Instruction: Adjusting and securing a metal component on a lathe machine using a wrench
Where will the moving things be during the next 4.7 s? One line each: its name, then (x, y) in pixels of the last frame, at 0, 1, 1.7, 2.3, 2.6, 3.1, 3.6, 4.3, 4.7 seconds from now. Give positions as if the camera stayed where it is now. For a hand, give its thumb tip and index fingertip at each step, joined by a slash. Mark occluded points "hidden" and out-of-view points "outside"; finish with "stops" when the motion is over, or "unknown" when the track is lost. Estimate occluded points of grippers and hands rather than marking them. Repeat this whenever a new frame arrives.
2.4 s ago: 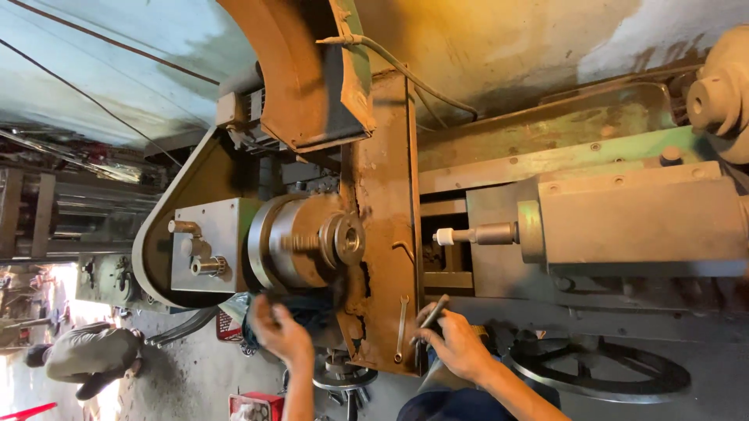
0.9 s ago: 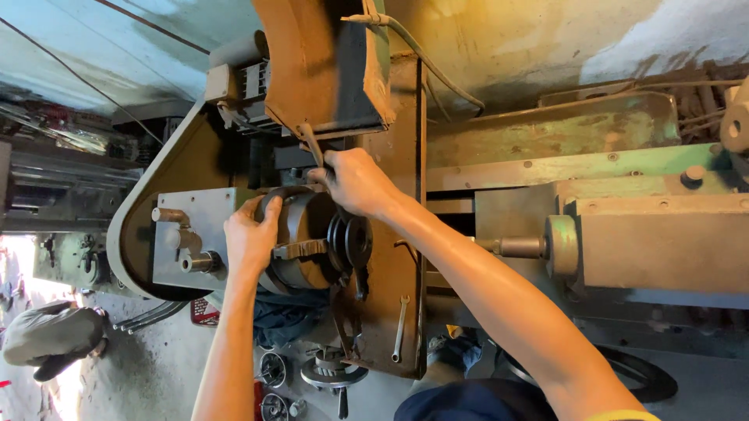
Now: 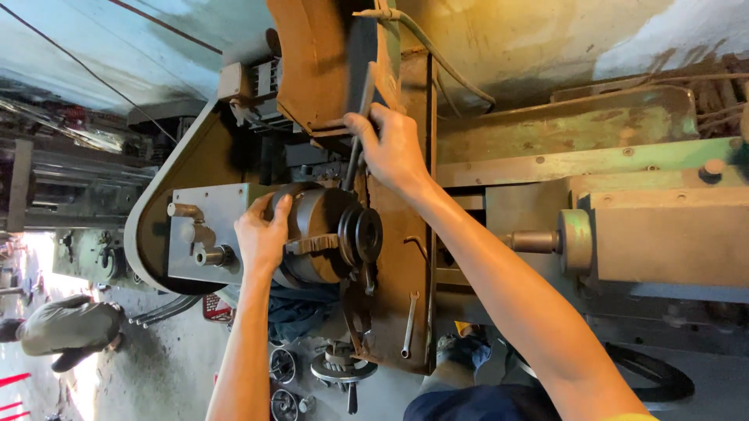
metal rod: (360, 126) (523, 215) hidden outside outside outside stops
lathe chuck with clamped pulley part: (310, 235) (305, 242) (302, 237) (300, 253) (311, 236) (309, 237) (311, 236) (312, 239) (296, 245)
left hand: (285, 195)/(276, 196) (281, 185)/(280, 184) (306, 304)/(285, 295) (257, 224)/(254, 212) (290, 193)/(284, 191) (280, 205)/(274, 201) (282, 208)/(277, 201) (282, 211)/(277, 204) (274, 247)/(255, 231)
right hand: (346, 115)/(364, 140) (473, 175)/(470, 193) (448, 326)/(445, 328) (400, 344)/(401, 324) (408, 293)/(404, 280) (360, 324)/(367, 316) (378, 266)/(381, 259) (386, 258)/(390, 253) (379, 262)/(383, 257)

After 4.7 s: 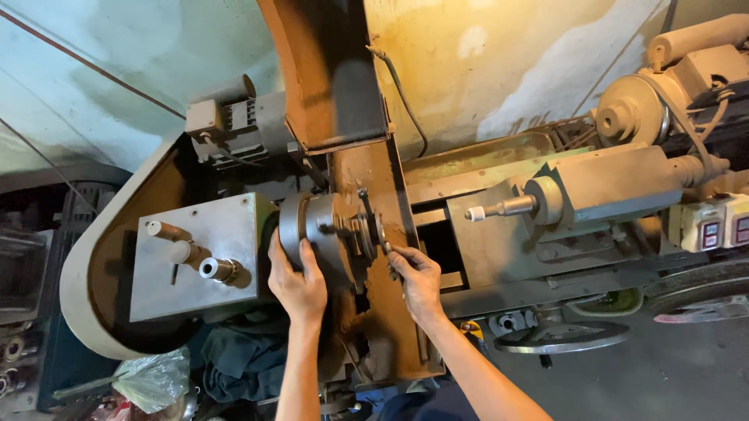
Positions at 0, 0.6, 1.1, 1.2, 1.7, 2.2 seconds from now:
left hand: (301, 241)/(277, 228) (298, 223)/(276, 212) (309, 269)/(277, 260) (312, 285)/(282, 279) (304, 229)/(282, 221) (303, 228)/(282, 219)
right hand: (390, 254)/(392, 251) (387, 255)/(387, 254) (406, 256)/(406, 252) (403, 253)/(402, 246) (388, 251)/(389, 242) (390, 250)/(394, 243)

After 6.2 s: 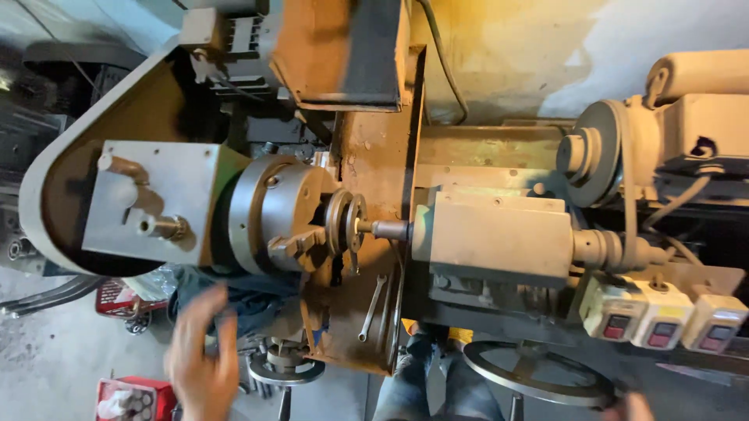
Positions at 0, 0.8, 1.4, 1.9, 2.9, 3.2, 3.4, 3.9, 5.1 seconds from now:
metal rod: (394, 316) (394, 316) (394, 316) (412, 310) (542, 290) (536, 198) (535, 199) (554, 195) (548, 195)
lathe chuck with clamped pulley part: (281, 216) (298, 216) (321, 199) (336, 194) (316, 206) (297, 212) (291, 219) stops
large spoked handwheel: hidden (570, 379) (556, 413) stops
grinding spindle carriage with motor: hidden (538, 214) (526, 234) stops
left hand: (229, 311)/(227, 293) (256, 233)/(234, 212) (281, 154)/(274, 150) (283, 352)/(260, 350) (305, 132)/(291, 136) (276, 211)/(256, 197) (289, 335)/(279, 324) (237, 350)/(229, 353) (302, 345)/(288, 356)

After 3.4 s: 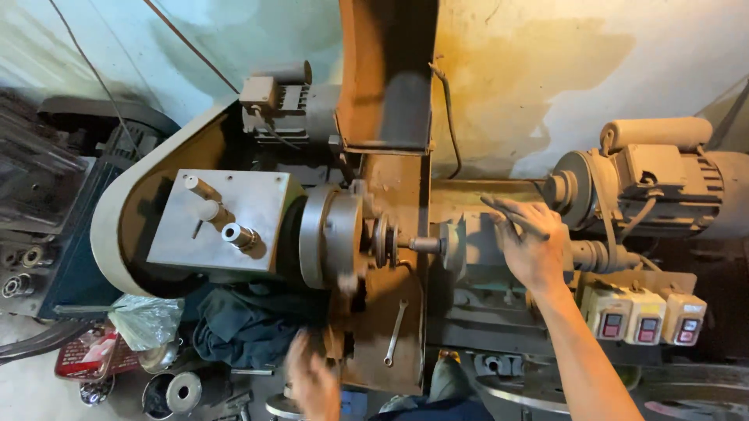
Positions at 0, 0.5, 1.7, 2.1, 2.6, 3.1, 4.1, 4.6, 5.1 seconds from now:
left hand: (308, 353)/(299, 342) (239, 384)/(227, 388) (300, 380)/(281, 396) (239, 351)/(235, 337) (328, 203)/(312, 196) (286, 387)/(265, 393) (337, 191)/(322, 193) unknown

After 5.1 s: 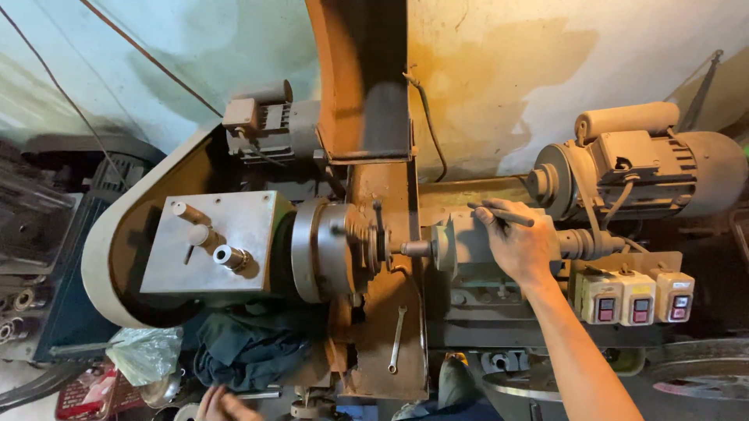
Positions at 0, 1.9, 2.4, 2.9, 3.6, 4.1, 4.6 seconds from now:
metal rod: (501, 214) (497, 205) (500, 206) (505, 205) (508, 203) (504, 208) (472, 188)
left hand: (233, 383)/(232, 375) (323, 194)/(308, 192) (305, 372)/(306, 354) (239, 399)/(231, 406) (323, 194)/(308, 204) (320, 322)/(306, 310) (326, 198)/(321, 209)
right hand: (481, 208)/(485, 206) (477, 200)/(484, 202) (480, 203)/(486, 197) (484, 199)/(487, 195) (480, 198)/(487, 200) (481, 203)/(487, 203) (485, 171)/(475, 185)

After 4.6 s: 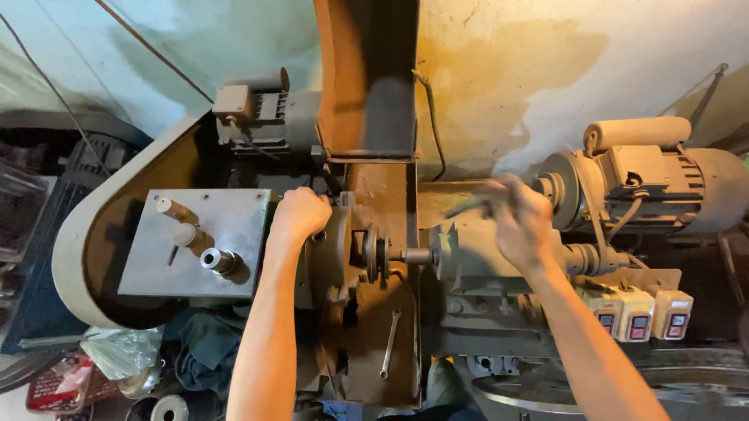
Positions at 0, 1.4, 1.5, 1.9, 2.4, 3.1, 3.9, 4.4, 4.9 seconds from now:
metal rod: (477, 202) (487, 181) (487, 182) (487, 182) (487, 183) (411, 170) (386, 179) (475, 175) (475, 176)
left hand: (320, 200)/(313, 209) (314, 295)/(289, 281) (320, 326)/(314, 320) (320, 200)/(297, 195) (307, 376)/(310, 364) (318, 198)/(304, 207) (322, 201)/(304, 208) (318, 320)/(300, 305) (280, 401)/(252, 420)
right hand: (493, 185)/(481, 199) (475, 187)/(488, 202) (480, 186)/(490, 207) (477, 187)/(482, 201) (477, 187)/(481, 199) (406, 159)/(415, 180) (380, 184)/(388, 204) (465, 184)/(481, 203) (467, 185)/(482, 205)

